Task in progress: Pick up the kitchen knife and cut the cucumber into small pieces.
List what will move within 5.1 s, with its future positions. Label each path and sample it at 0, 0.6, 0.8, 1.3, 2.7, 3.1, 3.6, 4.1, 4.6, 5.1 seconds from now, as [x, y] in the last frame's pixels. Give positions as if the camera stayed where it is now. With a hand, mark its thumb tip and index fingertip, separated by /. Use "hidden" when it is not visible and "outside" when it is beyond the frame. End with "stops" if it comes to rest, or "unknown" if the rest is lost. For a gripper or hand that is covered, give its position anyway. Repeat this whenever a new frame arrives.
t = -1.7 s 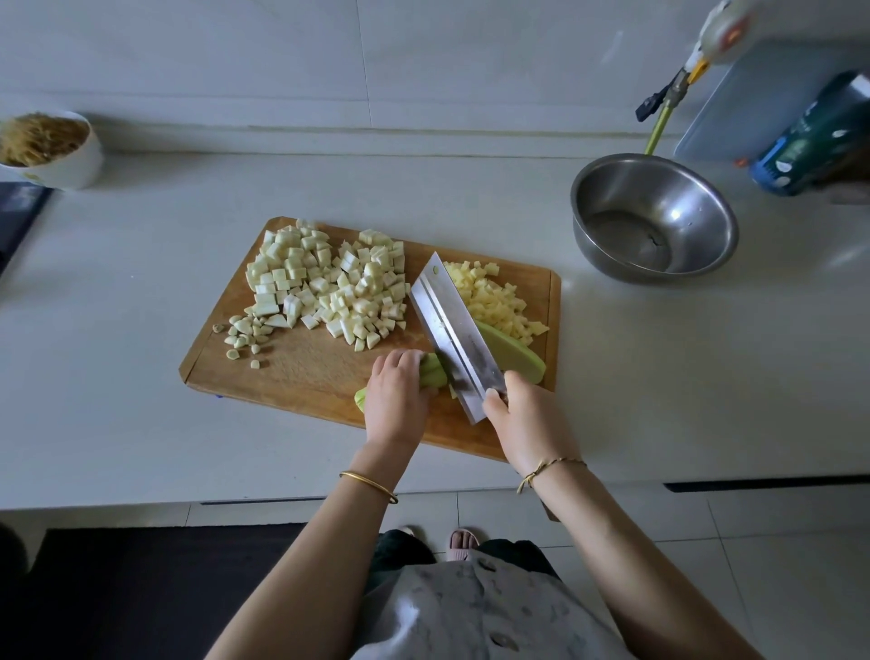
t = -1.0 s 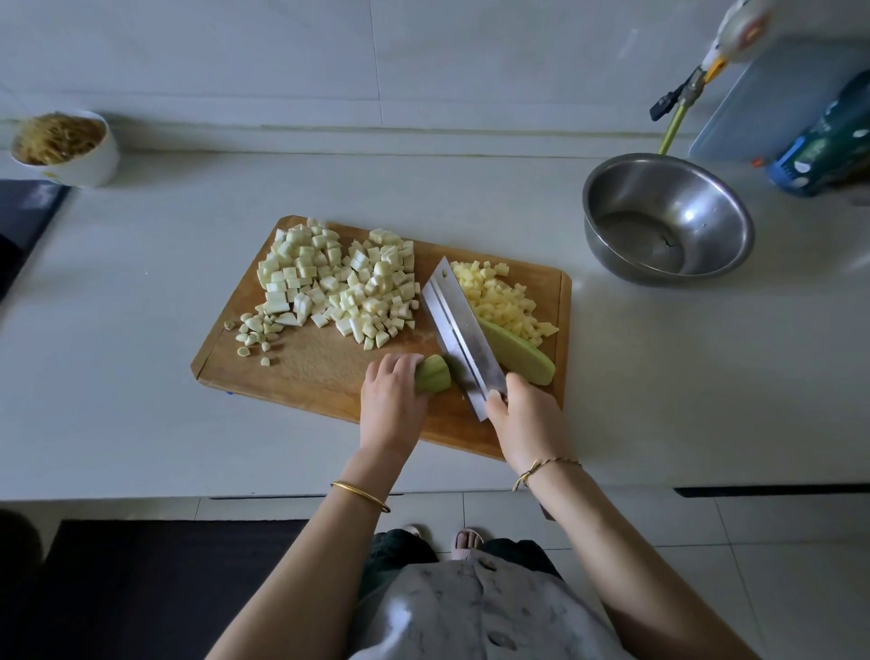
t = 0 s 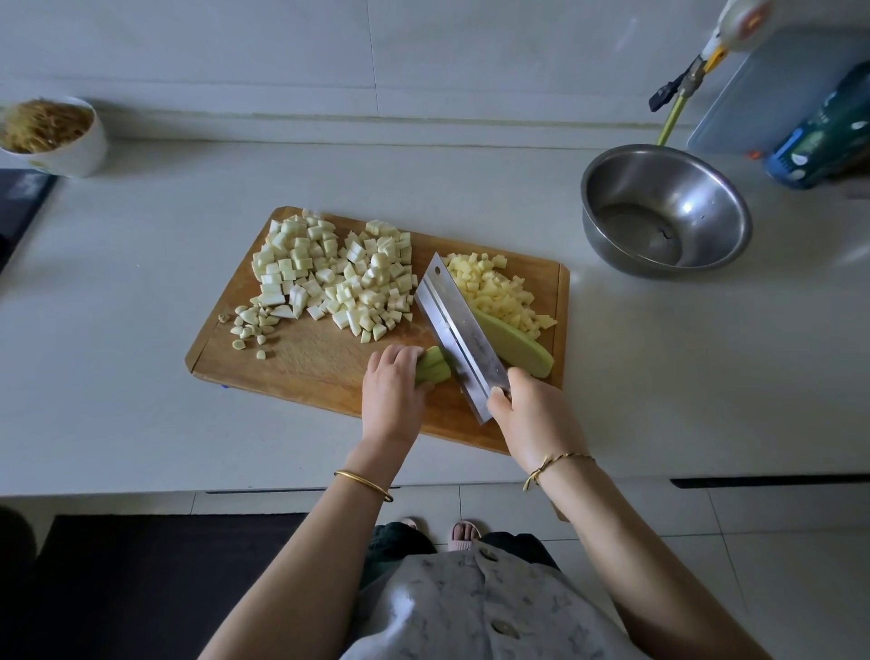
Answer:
steel cleaver with wooden handle: [462, 340] [466, 345] [472, 337] [470, 342] [464, 338] [459, 337] [462, 326] [455, 330] [447, 328] [455, 318]
right hand: [503, 384]/[519, 404] [500, 390]/[517, 409] [511, 385]/[529, 404] [512, 387]/[528, 408] [502, 385]/[513, 402] [486, 382]/[497, 401] [494, 375]/[506, 398] [489, 374]/[499, 393] [471, 372]/[477, 392] [476, 363]/[484, 382]

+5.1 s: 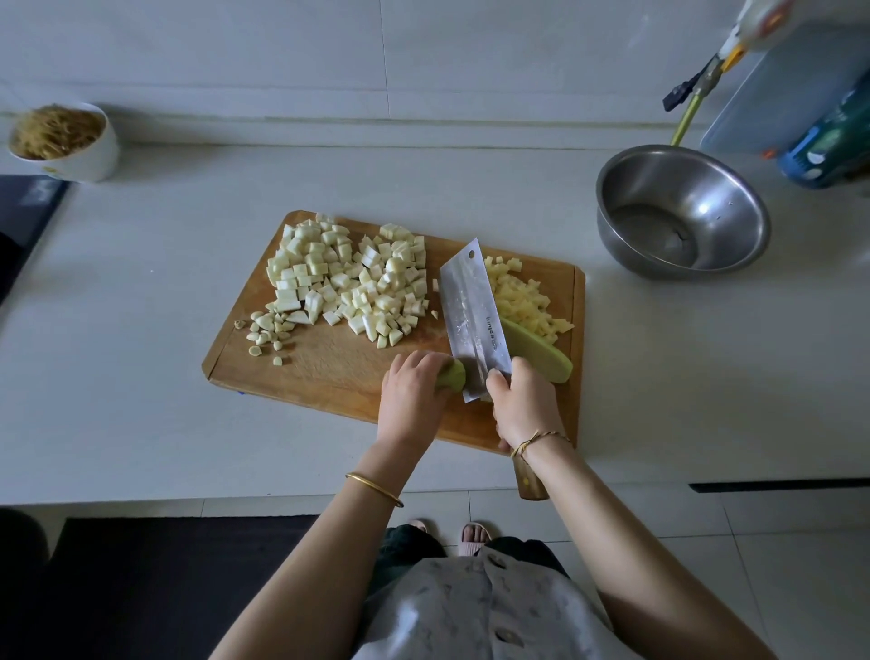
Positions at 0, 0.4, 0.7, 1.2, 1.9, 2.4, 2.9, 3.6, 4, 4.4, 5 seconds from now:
steel cleaver with wooden handle: [474, 324] [480, 323] [467, 327] [444, 336] [440, 352] [430, 347] [429, 344] [425, 341] [416, 354] [424, 346] [416, 346]
bunch of cut peeled cucumber: [450, 376] [451, 376] [441, 380] [445, 381] [451, 388] [443, 385] [436, 390] [434, 393] stops
left hand: [444, 387]/[447, 360] [448, 383]/[442, 365] [440, 391]/[430, 374] [448, 396]/[435, 382] [449, 403]/[443, 391] [444, 396]/[437, 385] [438, 399]/[429, 387] [437, 404]/[424, 392] [434, 412]/[426, 396] [431, 404]/[416, 389] [426, 408]/[417, 395]
right hand: [495, 369]/[504, 388] [509, 373]/[528, 396] [505, 378]/[531, 398] [493, 365]/[525, 382] [492, 360]/[517, 376] [480, 363]/[504, 377] [484, 360]/[512, 378] [477, 358]/[507, 375] [470, 366]/[494, 382] [479, 359]/[506, 378] [470, 358]/[498, 374]

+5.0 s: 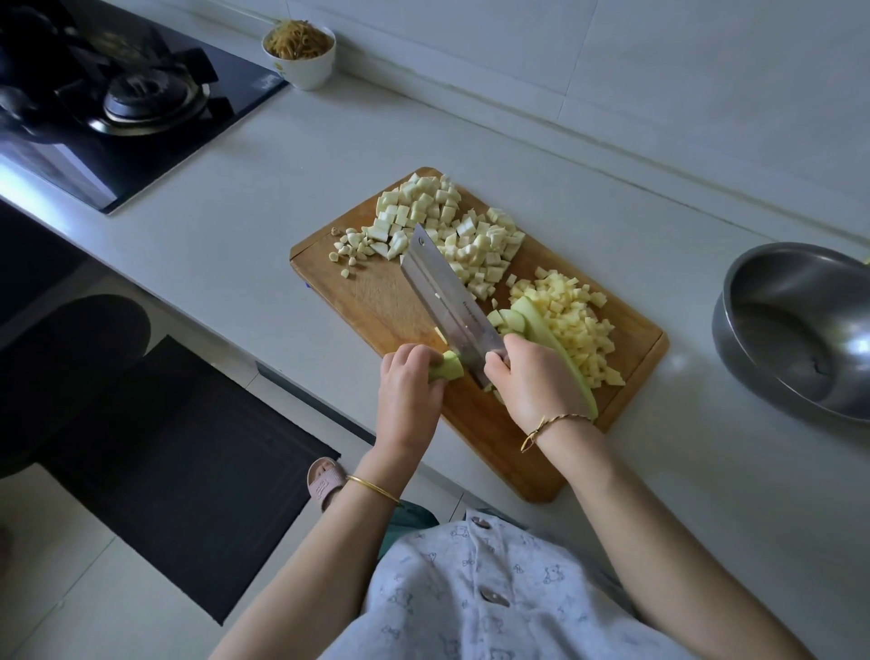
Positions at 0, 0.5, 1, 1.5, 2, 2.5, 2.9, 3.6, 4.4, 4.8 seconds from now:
steel cleaver with wooden handle: [453, 308] [449, 317] [446, 316] [447, 310] [440, 323] [442, 318] [446, 317] [435, 321] [429, 323] [438, 314]
right hand: [497, 347]/[512, 372] [495, 355]/[506, 378] [491, 354]/[504, 380] [496, 349]/[509, 375] [488, 355]/[500, 379] [491, 354]/[505, 378] [494, 353]/[507, 375] [480, 351]/[493, 375] [476, 354]/[488, 375] [483, 353]/[497, 377]

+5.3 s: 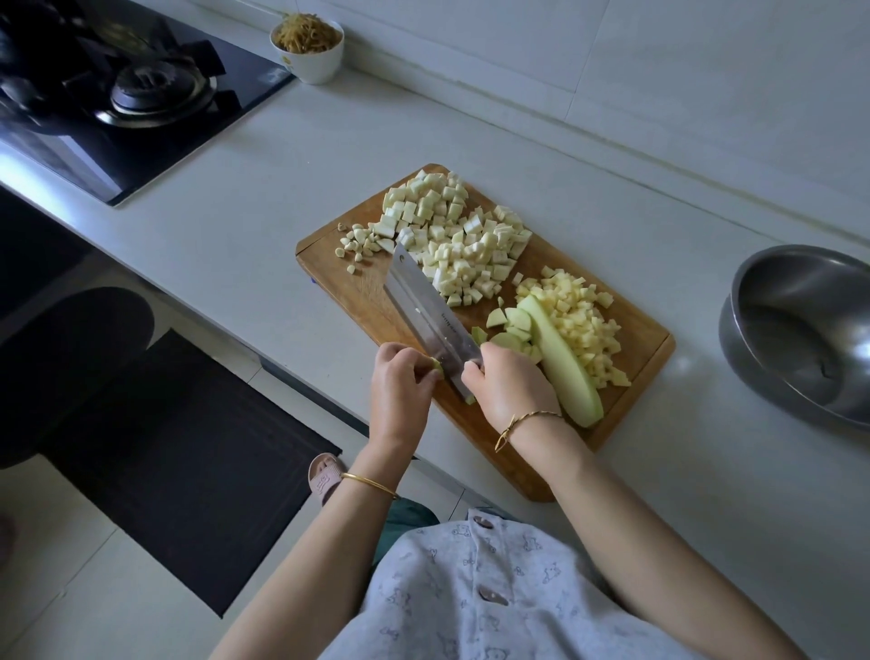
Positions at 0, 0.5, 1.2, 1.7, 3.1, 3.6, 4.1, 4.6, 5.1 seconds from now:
steel cleaver with wooden handle: [435, 321] [498, 299] [457, 321] [473, 323] [589, 347] [613, 323] [590, 338] [569, 329] [616, 295]
bunch of cut peeled cucumber: [434, 366] [473, 357] [482, 310] [502, 319] [633, 379] stops
left hand: [435, 368]/[433, 367] [444, 344]/[441, 333] [558, 334]/[569, 318] [588, 346]/[584, 338] [493, 324]/[490, 315] [487, 293]/[496, 276] [528, 282]/[531, 274] [482, 298]/[477, 293] [515, 339]/[516, 319]
right hand: [476, 357]/[488, 378] [528, 347]/[557, 372] [546, 435]/[576, 397] [561, 449]/[594, 406] [657, 446]/[689, 413] [672, 427]/[712, 401] [633, 431]/[673, 404] [625, 431]/[660, 405] [646, 387]/[696, 383]

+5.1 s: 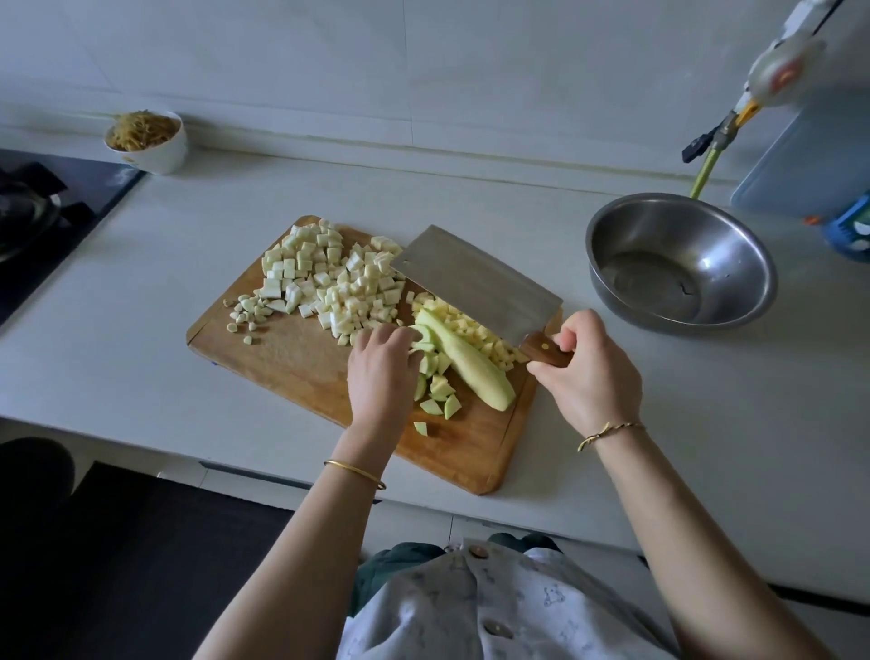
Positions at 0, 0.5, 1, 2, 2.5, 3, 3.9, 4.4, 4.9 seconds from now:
steel cleaver with wooden handle: [481, 288] [500, 281] [479, 277] [429, 293] [457, 277] [437, 309] [414, 373] [386, 363] [364, 370]
long peeled cucumber half: [468, 361] [458, 348] [436, 319] [399, 355] [413, 329] [298, 321] [324, 394] [367, 399] [370, 405]
left hand: [417, 354]/[412, 336] [474, 393]/[497, 369] [433, 328]/[425, 299] [424, 381]/[417, 342] [428, 352]/[426, 329] [321, 330]/[293, 309] [352, 403]/[343, 397] [382, 414]/[342, 387] [380, 407]/[346, 384]
right hand: [533, 358]/[566, 341] [550, 358]/[586, 344] [519, 349]/[547, 323] [489, 353]/[483, 333] [509, 342]/[503, 321] [483, 353]/[496, 357] [461, 394]/[478, 405] [437, 384]/[445, 388] [406, 382]/[427, 387]

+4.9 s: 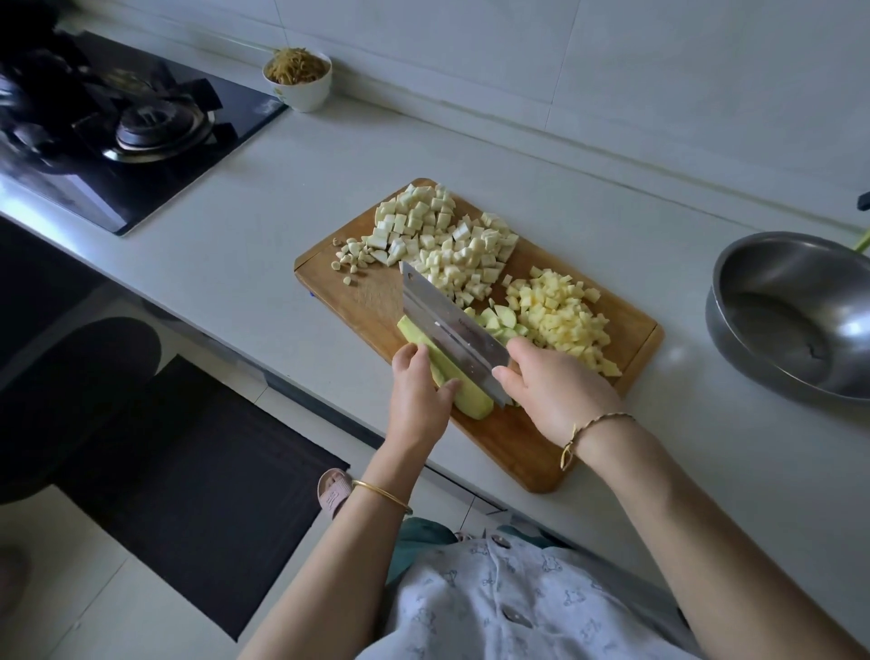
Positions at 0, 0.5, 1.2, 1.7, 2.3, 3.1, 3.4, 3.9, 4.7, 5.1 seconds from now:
steel cleaver with wooden handle: [459, 335] [455, 336] [455, 345] [456, 338] [484, 296] [501, 314] [502, 316] [480, 332] [459, 337] [511, 287]
long peeled cucumber half: [446, 372] [448, 372] [443, 370] [441, 367] [449, 367] [442, 351] [444, 354] [440, 357] [438, 360] [448, 361]
left hand: [456, 376]/[428, 346] [452, 374]/[424, 344] [454, 376]/[428, 345] [451, 372]/[425, 342] [424, 373]/[424, 336] [476, 420]/[472, 385] [468, 424]/[468, 385] [475, 424]/[459, 400] [471, 421]/[456, 401] [431, 393]/[472, 363]
right hand: [498, 358]/[517, 369] [486, 352]/[504, 357] [491, 379]/[509, 382] [493, 371]/[511, 379] [528, 337]/[546, 356] [534, 359]/[559, 381] [535, 364]/[556, 385] [513, 389]/[534, 408] [494, 385]/[509, 392] [541, 347]/[564, 371]

